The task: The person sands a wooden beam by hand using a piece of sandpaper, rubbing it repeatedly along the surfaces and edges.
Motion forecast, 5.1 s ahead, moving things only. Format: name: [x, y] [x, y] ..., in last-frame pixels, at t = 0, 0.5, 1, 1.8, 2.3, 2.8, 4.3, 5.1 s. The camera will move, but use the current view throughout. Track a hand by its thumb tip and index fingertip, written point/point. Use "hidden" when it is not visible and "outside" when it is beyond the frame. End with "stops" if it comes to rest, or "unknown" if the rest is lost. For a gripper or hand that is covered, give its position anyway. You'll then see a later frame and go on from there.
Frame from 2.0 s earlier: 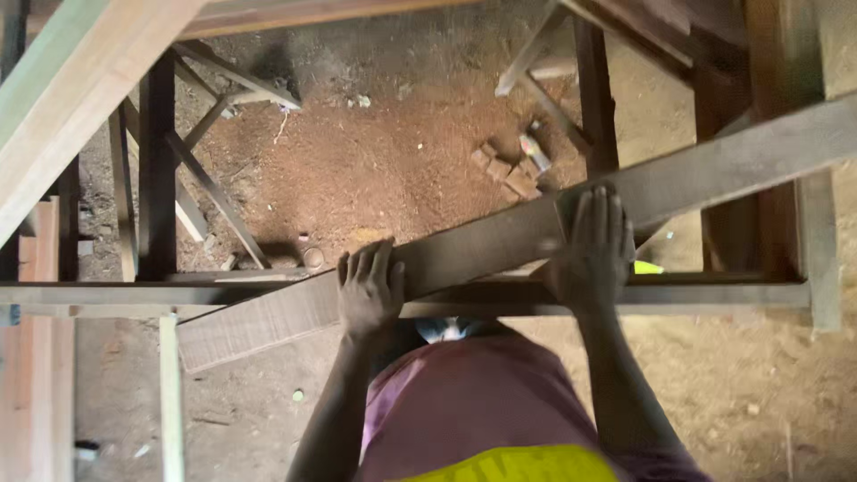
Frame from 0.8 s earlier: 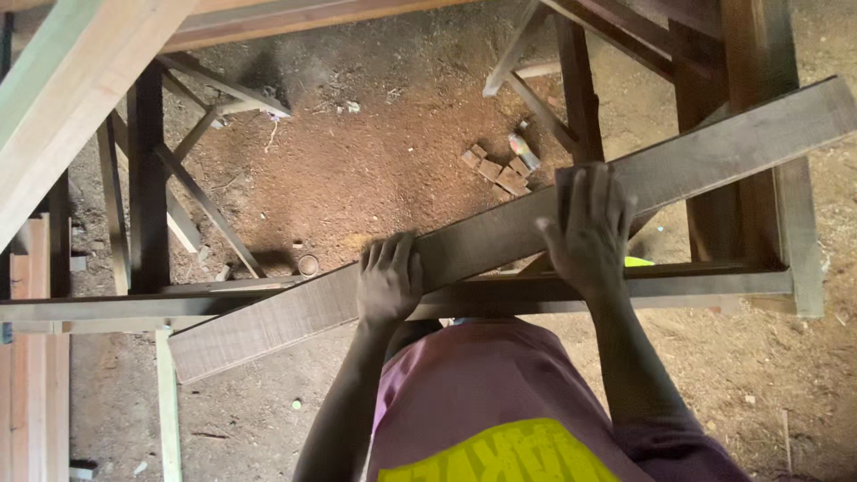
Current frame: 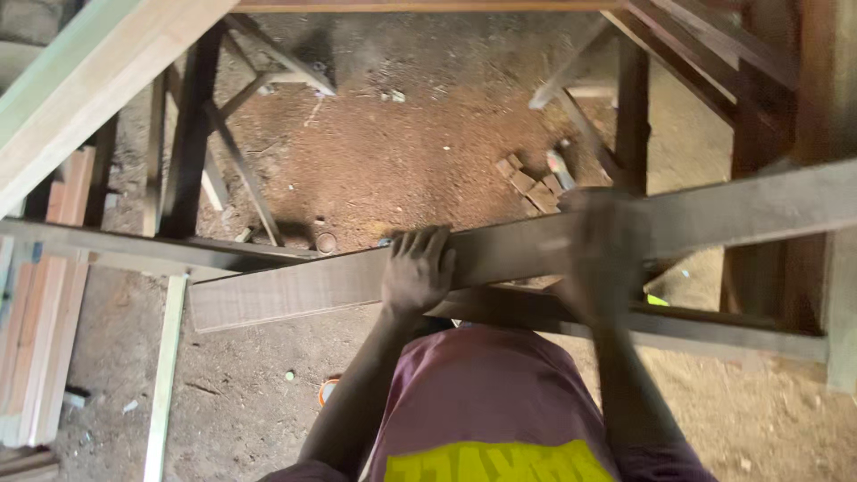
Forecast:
long brown wooden plank: [529, 248] [522, 250] [529, 249] [575, 229] [556, 231] [537, 231] [519, 236] [530, 232]
dark piece of sandpaper: [596, 214] [624, 217] [657, 216] [517, 226] [494, 227] [449, 238] [453, 237] [463, 235]
left hand: [450, 249]/[446, 223] [449, 248]/[446, 224] [451, 251]/[448, 225] [458, 237]/[456, 213] [483, 262]/[453, 205] [466, 265]/[427, 206] [458, 268]/[419, 212] [453, 264]/[416, 212]
right hand: [531, 249]/[571, 211] [539, 243]/[585, 207] [570, 238]/[613, 209] [488, 249]/[505, 207] [466, 241]/[474, 196] [428, 254]/[429, 216] [451, 231]/[460, 198] [449, 231]/[463, 192]

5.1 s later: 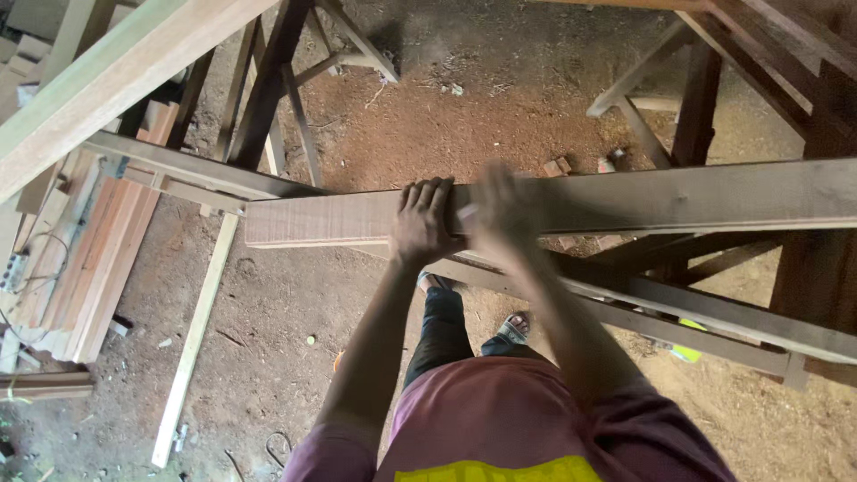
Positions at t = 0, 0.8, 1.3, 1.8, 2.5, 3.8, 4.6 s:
long brown wooden plank: [569, 205] [558, 204] [579, 200] [547, 204] [552, 202] [537, 203] [563, 197]
dark piece of sandpaper: [495, 201] [606, 178] [485, 207] [496, 206] [436, 205] [583, 204] [438, 206]
left hand: [480, 233]/[451, 170] [480, 241]/[449, 169] [508, 238]/[489, 189] [531, 221]/[515, 176] [474, 201]/[467, 165] [614, 244]/[585, 178] [479, 198]/[449, 166]
right hand: [482, 194]/[503, 156] [562, 171]/[595, 136] [515, 171]/[515, 145] [555, 158]/[556, 161] [575, 164]/[591, 157] [608, 147]/[609, 156] [595, 156]/[596, 160]

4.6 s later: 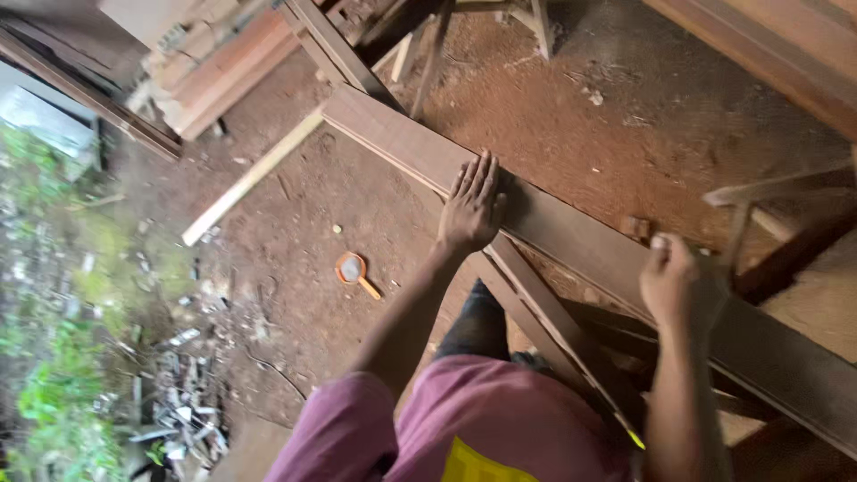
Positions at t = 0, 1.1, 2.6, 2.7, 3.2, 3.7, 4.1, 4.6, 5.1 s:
long brown wooden plank: [596, 254] [610, 259] [528, 206] [540, 216] [517, 194] [523, 210] [531, 213] [533, 219] [539, 222]
dark piece of sandpaper: [482, 190] [568, 230] [441, 155] [504, 187] [464, 168] [449, 161] [398, 125] [439, 161] [457, 173]
left hand: [522, 206]/[514, 162] [575, 226]/[585, 195] [465, 169]/[459, 139] [505, 201]/[507, 156] [462, 177]/[473, 143] [442, 169]/[460, 136] [418, 148]/[410, 106] [439, 179]/[448, 128] [455, 205]/[469, 149]
right hand: [653, 237]/[655, 242] [663, 241]/[663, 237] [539, 203]/[575, 191] [544, 194]/[576, 199] [518, 186]/[545, 175] [493, 156]/[509, 176] [489, 162]/[512, 163] [490, 169]/[512, 165] [502, 170]/[513, 179]

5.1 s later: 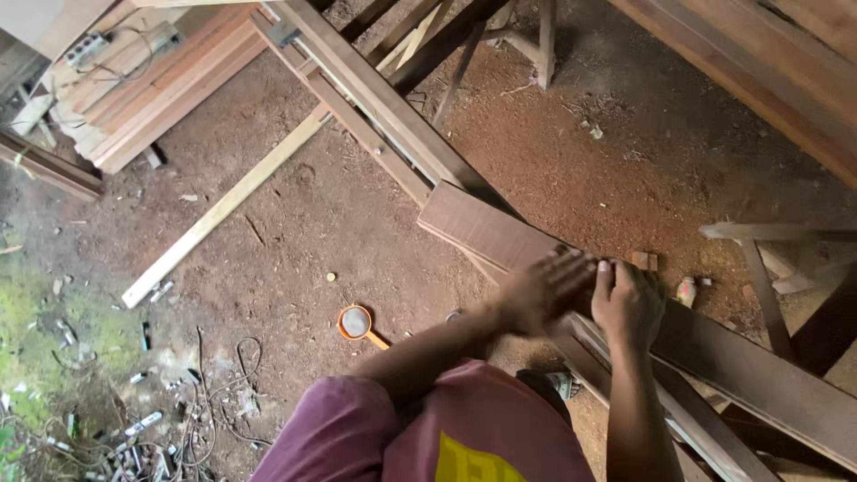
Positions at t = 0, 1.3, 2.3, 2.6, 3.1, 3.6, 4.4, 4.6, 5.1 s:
long brown wooden plank: [666, 332] [704, 348] [705, 351] [675, 328] [661, 313] [655, 320] [645, 317] [638, 308] [654, 312]
dark piece of sandpaper: [569, 278] [581, 277] [614, 292] [489, 223] [473, 210] [503, 235] [603, 279] [477, 215] [463, 214]
left hand: [573, 318]/[584, 252] [598, 302]/[590, 241] [624, 315]/[610, 255] [534, 235]/[515, 203] [503, 225]/[487, 181] [549, 252]/[521, 209] [607, 299]/[613, 259] [516, 226]/[498, 188] [496, 226]/[482, 183]
right hand: [604, 264]/[607, 268] [652, 279]/[652, 285] [679, 303]/[674, 291] [666, 306]/[670, 289] [668, 303]/[670, 282] [661, 308]/[670, 287] [662, 301]/[667, 287] [659, 301]/[666, 291] [591, 267]/[602, 254]

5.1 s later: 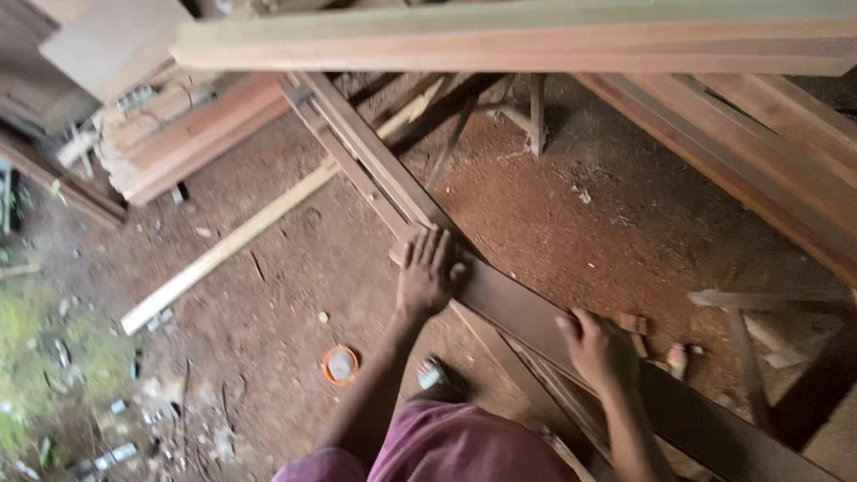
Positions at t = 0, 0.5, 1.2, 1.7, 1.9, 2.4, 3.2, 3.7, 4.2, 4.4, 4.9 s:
long brown wooden plank: [616, 368] [620, 384] [589, 374] [589, 364] [591, 364] [585, 364] [582, 363] [577, 373] stops
dark piece of sandpaper: [437, 260] [435, 256] [472, 287] [480, 286] [444, 260] [436, 261] [474, 289] [477, 299] [485, 306] [422, 259] [416, 256]
left hand: [467, 273]/[456, 233] [466, 268]/[455, 234] [479, 305]/[477, 263] [489, 297]/[483, 258] [473, 272]/[463, 247] [466, 271]/[445, 239] [488, 303]/[472, 262] [490, 322]/[480, 271] [496, 321]/[494, 282] [461, 272]/[443, 235] [444, 264]/[432, 234]
right hand: [556, 319]/[569, 308] [538, 312]/[545, 309] [499, 330]/[519, 281] [501, 331]/[511, 280] [500, 330]/[512, 282] stops

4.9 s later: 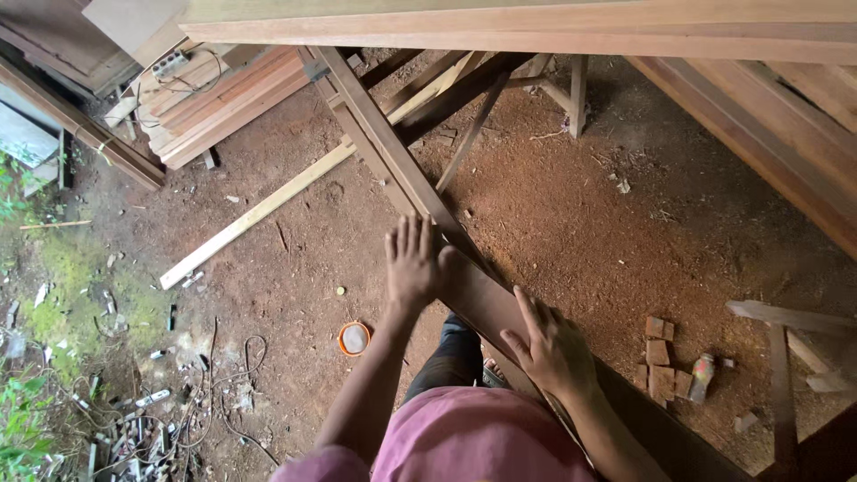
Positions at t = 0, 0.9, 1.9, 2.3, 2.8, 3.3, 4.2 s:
long brown wooden plank: [589, 395] [579, 376] [579, 378] [571, 374] stops
dark piece of sandpaper: [420, 248] [414, 246] [466, 274] [517, 315] [506, 309] [498, 309] [486, 291]
left hand: [451, 259]/[440, 224] [444, 264]/[436, 227] [484, 302]/[477, 257] [518, 350]/[528, 300] [509, 333]/[513, 284] [502, 333]/[511, 286] [490, 308]/[490, 257]
right hand: [506, 332]/[525, 286] [509, 335]/[522, 281] [735, 405]/[730, 334] [549, 319]/[556, 296] [535, 319]/[546, 313] [528, 324]/[545, 278] [525, 329]/[537, 290]

